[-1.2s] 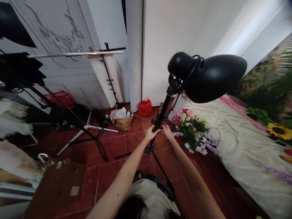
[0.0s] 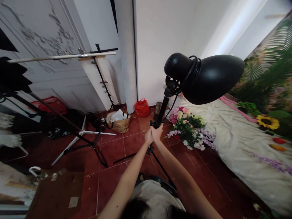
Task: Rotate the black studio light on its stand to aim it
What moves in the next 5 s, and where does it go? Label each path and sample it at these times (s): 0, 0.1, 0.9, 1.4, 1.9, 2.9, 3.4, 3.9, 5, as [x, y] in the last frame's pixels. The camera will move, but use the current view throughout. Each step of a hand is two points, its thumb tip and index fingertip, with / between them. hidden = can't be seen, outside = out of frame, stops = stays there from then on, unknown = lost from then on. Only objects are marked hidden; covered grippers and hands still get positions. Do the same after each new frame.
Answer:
black dome lamp on stand: [165, 104] [165, 104] [174, 78] [179, 61] [178, 57] [175, 64] [175, 63] [175, 63] [177, 64]
right hand: [152, 126]/[157, 123] [153, 126]/[156, 123] [154, 112]/[159, 108] [162, 110]/[168, 100] [163, 138]/[161, 134] [160, 126]/[159, 126] unknown

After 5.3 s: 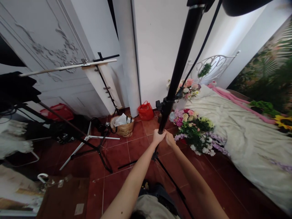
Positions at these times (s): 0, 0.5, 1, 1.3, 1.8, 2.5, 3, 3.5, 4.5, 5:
black dome lamp on stand: [179, 67] [181, 65] [180, 64] [179, 64] [177, 66] [179, 66] [176, 61] [167, 116] hidden hidden
left hand: [166, 131]/[164, 134] [166, 131]/[164, 135] [165, 132]/[165, 134] [165, 132]/[164, 135] [166, 132]/[164, 135] [165, 133]/[163, 135] [167, 131]/[164, 133] [178, 158]/[174, 148] unknown
right hand: [165, 132]/[162, 133] [165, 131]/[163, 137] [164, 133]/[164, 137] [165, 133]/[163, 136] [167, 136]/[165, 135] [164, 145]/[165, 147] [191, 214]/[190, 212] outside unknown

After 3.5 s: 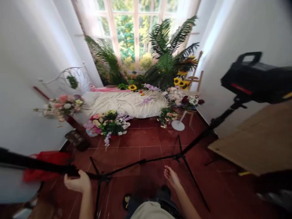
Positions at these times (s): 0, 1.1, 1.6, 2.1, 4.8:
black ZHEYU studio light on stand: [240, 99] [250, 94] [248, 94] [248, 94] [286, 57]
left hand: [85, 168]/[77, 166] [228, 125]/[223, 122] [229, 122]/[223, 124] unknown
right hand: [167, 167]/[166, 167] [226, 131]/[225, 132] unknown

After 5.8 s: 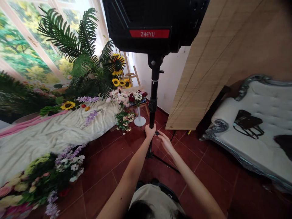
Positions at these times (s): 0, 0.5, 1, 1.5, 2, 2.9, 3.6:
right hand: [159, 135]/[157, 130] [160, 136]/[159, 131] [158, 133]/[159, 132] [158, 136]/[159, 135] [158, 135]/[159, 135] [158, 138]/[161, 138] outside

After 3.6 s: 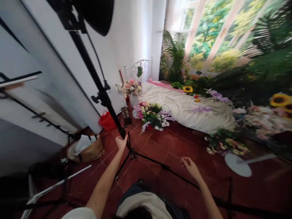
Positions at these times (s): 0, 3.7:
black dome lamp on stand: [90, 67] [98, 69]
left hand: [127, 136]/[123, 137] [120, 124]/[120, 127]

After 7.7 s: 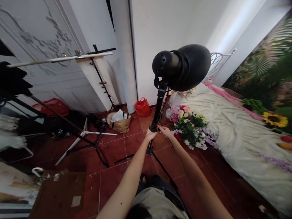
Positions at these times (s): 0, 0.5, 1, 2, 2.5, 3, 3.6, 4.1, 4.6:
black dome lamp on stand: [160, 100] [161, 100] [162, 98] [164, 100] [160, 102] [176, 151] hidden hidden hidden

